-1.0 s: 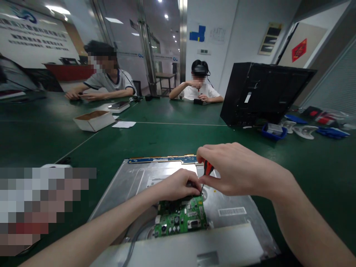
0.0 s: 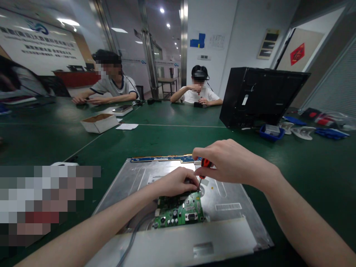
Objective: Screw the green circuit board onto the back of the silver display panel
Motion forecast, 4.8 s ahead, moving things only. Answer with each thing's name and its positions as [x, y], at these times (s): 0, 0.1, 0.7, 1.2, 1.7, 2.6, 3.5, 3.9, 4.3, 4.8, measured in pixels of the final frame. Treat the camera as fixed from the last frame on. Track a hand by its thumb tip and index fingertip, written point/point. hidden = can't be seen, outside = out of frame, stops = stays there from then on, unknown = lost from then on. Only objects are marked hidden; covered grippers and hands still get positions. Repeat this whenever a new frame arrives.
right hand: [199, 171]/[199, 164] [200, 173]/[199, 166] [200, 174]/[199, 167] [199, 173]/[200, 168] [199, 172]/[196, 168] [203, 173]/[197, 168] [201, 168]/[193, 161] [204, 171]/[192, 161] [203, 173]/[195, 167] [204, 174]/[196, 168]

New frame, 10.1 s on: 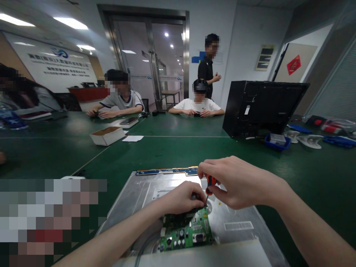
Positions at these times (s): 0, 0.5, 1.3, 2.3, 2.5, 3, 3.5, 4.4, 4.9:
right hand: [211, 189]/[203, 183] [211, 188]/[203, 183] [208, 183]/[203, 178] [205, 184]/[202, 178] [210, 186]/[202, 181] [211, 189]/[203, 183] [206, 183]/[204, 178] [205, 187]/[210, 184] [206, 186]/[203, 180]

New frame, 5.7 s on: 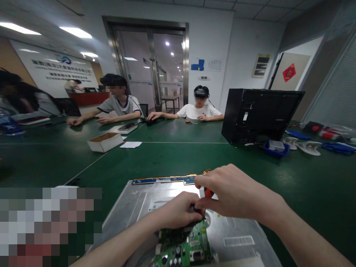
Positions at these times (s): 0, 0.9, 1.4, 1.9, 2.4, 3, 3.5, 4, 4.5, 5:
right hand: [201, 200]/[204, 195] [204, 196]/[199, 190] [202, 194]/[201, 190] [199, 194]/[205, 192] [201, 194]/[204, 193] [203, 197]/[203, 191] [207, 196]/[199, 190] [206, 196]/[200, 190] [202, 194]/[204, 193] [199, 195]/[207, 195]

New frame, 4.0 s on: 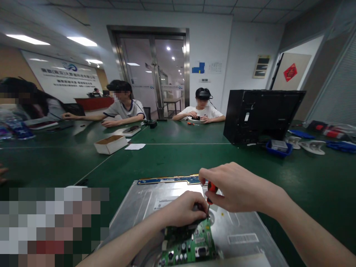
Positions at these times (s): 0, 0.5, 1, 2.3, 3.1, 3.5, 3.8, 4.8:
orange and black screwdriver: [212, 191] [213, 192] [213, 192] [212, 190] [214, 189] [214, 189] [214, 190] [214, 182]
right hand: [210, 193]/[204, 188] [206, 192]/[208, 190] [203, 192]/[211, 192] [207, 190]/[208, 187] [212, 191]/[210, 186] [211, 193]/[206, 185] [206, 193]/[211, 190] [209, 183]/[210, 174]

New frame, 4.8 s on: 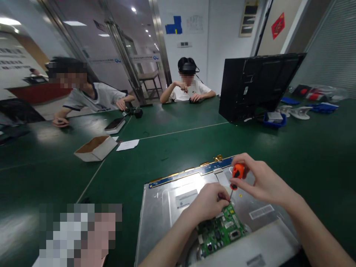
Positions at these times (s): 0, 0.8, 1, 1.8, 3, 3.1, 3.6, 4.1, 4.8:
orange and black screwdriver: [236, 177] [237, 182] [231, 177] [238, 183] stops
right hand: [232, 178]/[231, 168] [229, 184]/[236, 185] [225, 176]/[228, 176] [234, 186]/[231, 180] [232, 188]/[238, 186] [232, 186]/[238, 185] [231, 185]/[238, 185] [232, 185]/[235, 184] [232, 185]/[231, 182]

